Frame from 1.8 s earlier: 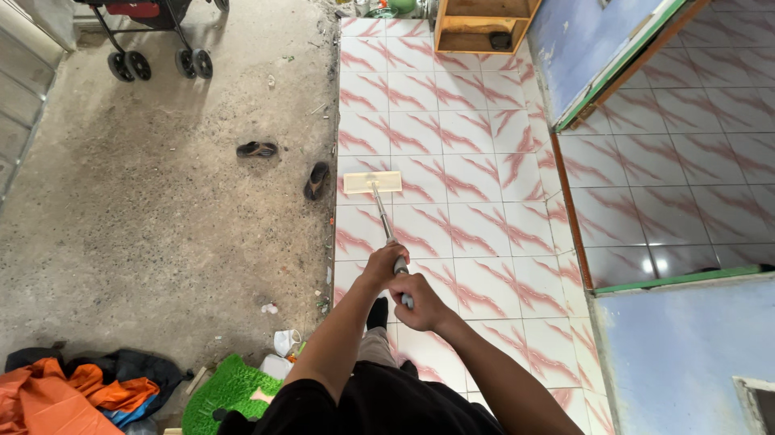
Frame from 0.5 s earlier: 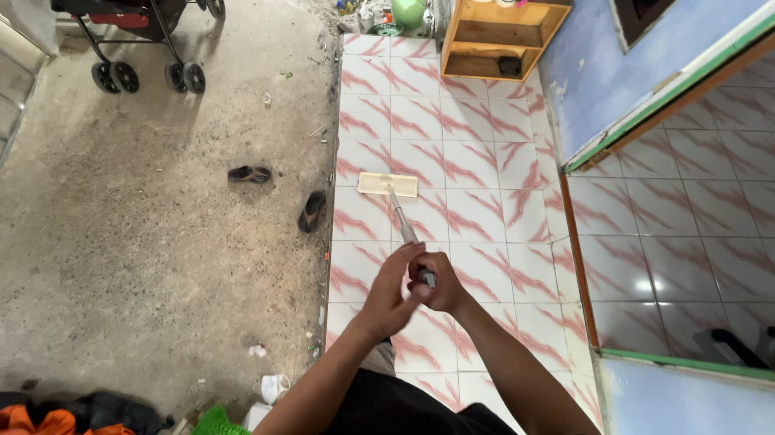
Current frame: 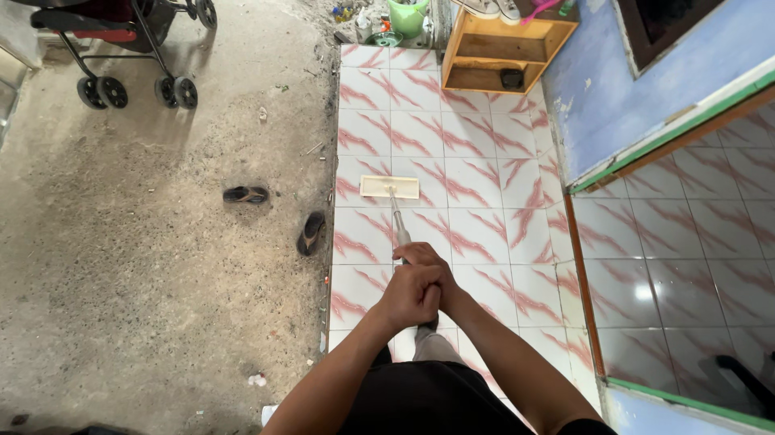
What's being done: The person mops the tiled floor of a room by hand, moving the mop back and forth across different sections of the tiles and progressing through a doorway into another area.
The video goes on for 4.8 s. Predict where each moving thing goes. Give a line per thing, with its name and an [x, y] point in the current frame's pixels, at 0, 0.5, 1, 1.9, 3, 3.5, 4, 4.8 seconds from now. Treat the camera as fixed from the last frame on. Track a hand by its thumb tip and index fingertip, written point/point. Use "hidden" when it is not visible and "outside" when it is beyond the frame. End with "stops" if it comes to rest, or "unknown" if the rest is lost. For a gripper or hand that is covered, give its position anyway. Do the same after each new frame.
flat mop with cream head and metal handle: [398, 219] [411, 130] [416, 50] [421, 24] [470, 140] [464, 185] [468, 176] [506, 290]
left hand: [431, 287]/[442, 288] [439, 175]/[440, 184] [451, 91]/[449, 96] [459, 37]/[453, 52] [531, 164]/[514, 183] [519, 230]/[506, 247] [510, 228]/[501, 246] [565, 366]/[554, 381]
right hand: [404, 270]/[400, 258] [409, 181]/[409, 170] [416, 106]/[416, 98] [421, 76]/[419, 67] [458, 195]/[460, 193] [453, 234]/[451, 233] [454, 233]/[455, 226] [487, 330]/[486, 328]

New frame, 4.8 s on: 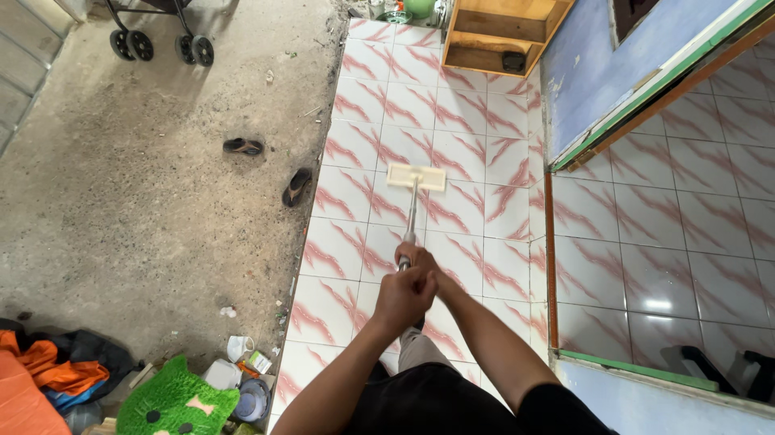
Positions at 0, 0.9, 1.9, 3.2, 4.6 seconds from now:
flat mop with cream head and metal handle: [412, 215] [399, 219] [413, 195] [449, 47] [475, 197]
left hand: [436, 277]/[425, 291] [429, 283]/[414, 295] [451, 261]/[435, 273] [483, 79]/[472, 92] [510, 255]/[496, 268]
right hand: [401, 263]/[401, 261] [394, 264]/[390, 261] [410, 248]/[414, 244] [447, 106]/[442, 103] [453, 249]/[456, 250]

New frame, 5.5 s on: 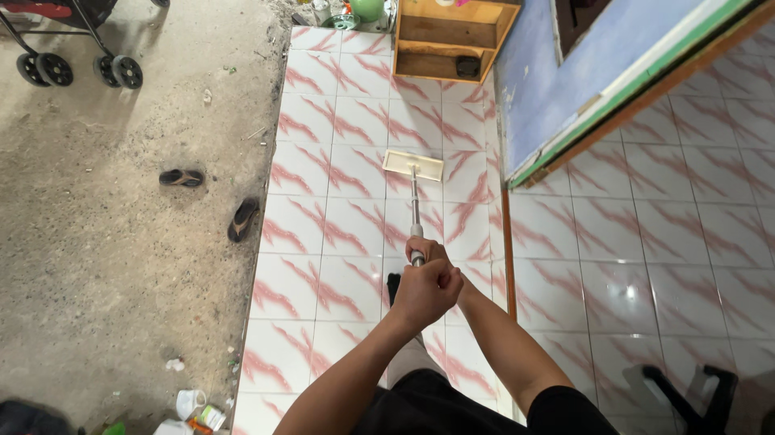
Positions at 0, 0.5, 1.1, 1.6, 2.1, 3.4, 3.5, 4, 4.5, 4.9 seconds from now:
flat mop with cream head and metal handle: [415, 205] [427, 99] [432, 96] [433, 212] [440, 303] [538, 236] [539, 209] [526, 107] [521, 85] [520, 118]
left hand: [459, 274]/[441, 287] [450, 138]/[440, 149] [445, 132]/[432, 145] [443, 250]/[423, 260] [480, 386]/[451, 395] [560, 284]/[549, 272] [556, 258]/[547, 248] [534, 163]/[528, 155] [522, 138]/[518, 126] [507, 172]/[519, 164]
right hand: [406, 263]/[416, 258] [418, 157]/[418, 155] [414, 153]/[414, 153] [407, 252]/[409, 259] [421, 327]/[428, 344] [571, 310]/[574, 316] [571, 283]/[572, 287] [543, 170]/[546, 171] [531, 138]/[532, 138] [541, 181]/[545, 182]

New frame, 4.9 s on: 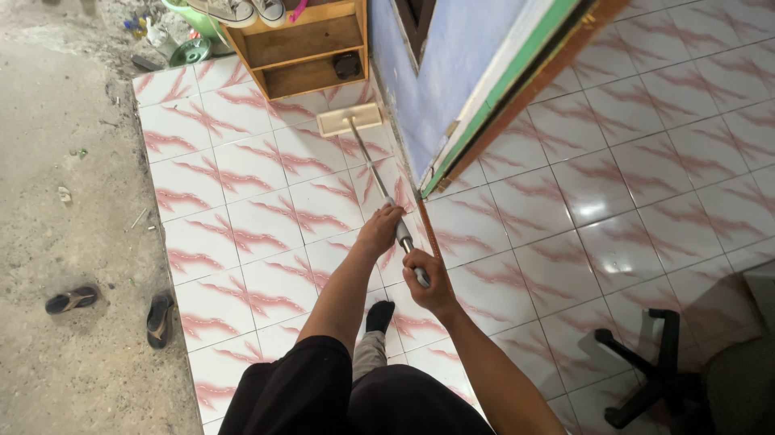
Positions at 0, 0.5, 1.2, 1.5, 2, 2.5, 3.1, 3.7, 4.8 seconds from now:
flat mop with cream head and metal handle: [377, 176] [415, 337] [432, 433] [399, 409] outside [314, 277] [261, 177] [271, 231] [322, 417]
left hand: [393, 224]/[402, 212] [456, 369]/[447, 359] outside [442, 414]/[431, 404] outside [368, 302]/[358, 298] [311, 223]/[304, 213] [330, 281]/[320, 269] outside/[366, 428]
right hand: [408, 270]/[411, 271] outside outside outside outside [365, 396]/[368, 390] [276, 274]/[285, 274] [304, 356]/[310, 352] outside

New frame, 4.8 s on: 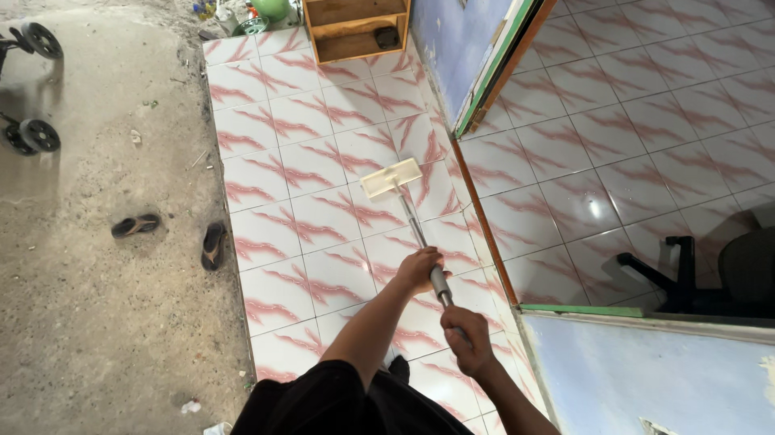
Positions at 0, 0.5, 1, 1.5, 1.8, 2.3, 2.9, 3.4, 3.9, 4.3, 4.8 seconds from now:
flat mop with cream head and metal handle: [415, 227] [379, 214] [375, 271] [390, 338] [377, 336] [330, 263] [275, 118] [256, 62] [260, 69] [262, 106] [247, 228]
left hand: [450, 276]/[438, 268] [419, 257]/[413, 248] [421, 311]/[406, 301] [426, 361]/[423, 348] [408, 355]/[409, 347] [373, 302]/[371, 293] [319, 172]/[313, 165] [296, 116]/[286, 96] [282, 128]/[282, 104] [294, 170]/[302, 157] [316, 274]/[301, 268]
right hand: [450, 333]/[450, 331] [428, 301]/[428, 302] [430, 374]/[430, 370] outside outside [386, 358]/[388, 357] [284, 172]/[292, 177] [258, 113]/[268, 121] [271, 122]/[272, 127] [271, 178]/[274, 181] [287, 310]/[292, 319]

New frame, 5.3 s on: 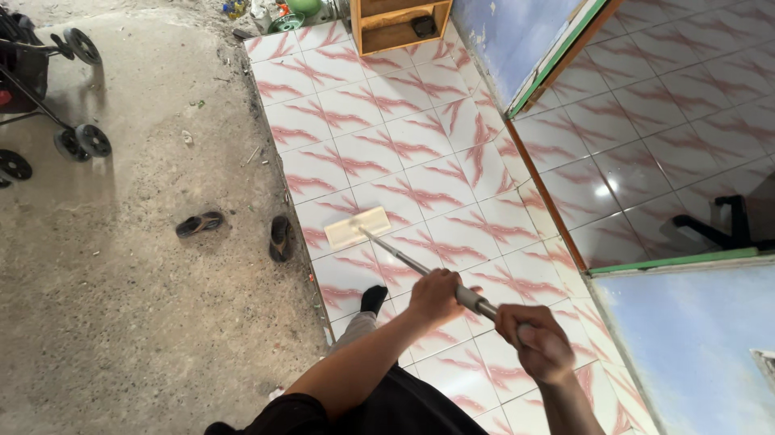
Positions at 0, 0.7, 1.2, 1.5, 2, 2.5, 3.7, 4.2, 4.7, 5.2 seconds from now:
flat mop with cream head and metal handle: [412, 263] [384, 277] [339, 204] [309, 143] [272, 66] [267, 59] [357, 292] [409, 264] [470, 208] [629, 136]
left hand: [477, 296]/[454, 295] [445, 301]/[426, 301] [387, 232]/[374, 234] [353, 180]/[342, 182] [318, 120]/[306, 115] [315, 122]/[303, 111] [405, 320]/[399, 310] [403, 264]/[403, 257] [450, 214]/[444, 215] [597, 161]/[573, 158]
right hand: [530, 336]/[521, 342] [479, 348]/[481, 348] [390, 266]/[393, 268] [342, 200]/[348, 203] [291, 109]/[297, 116] [282, 107]/[290, 116] [425, 361]/[436, 367] [474, 294]/[457, 292] [554, 210]/[551, 215] [748, 169]/[757, 165]

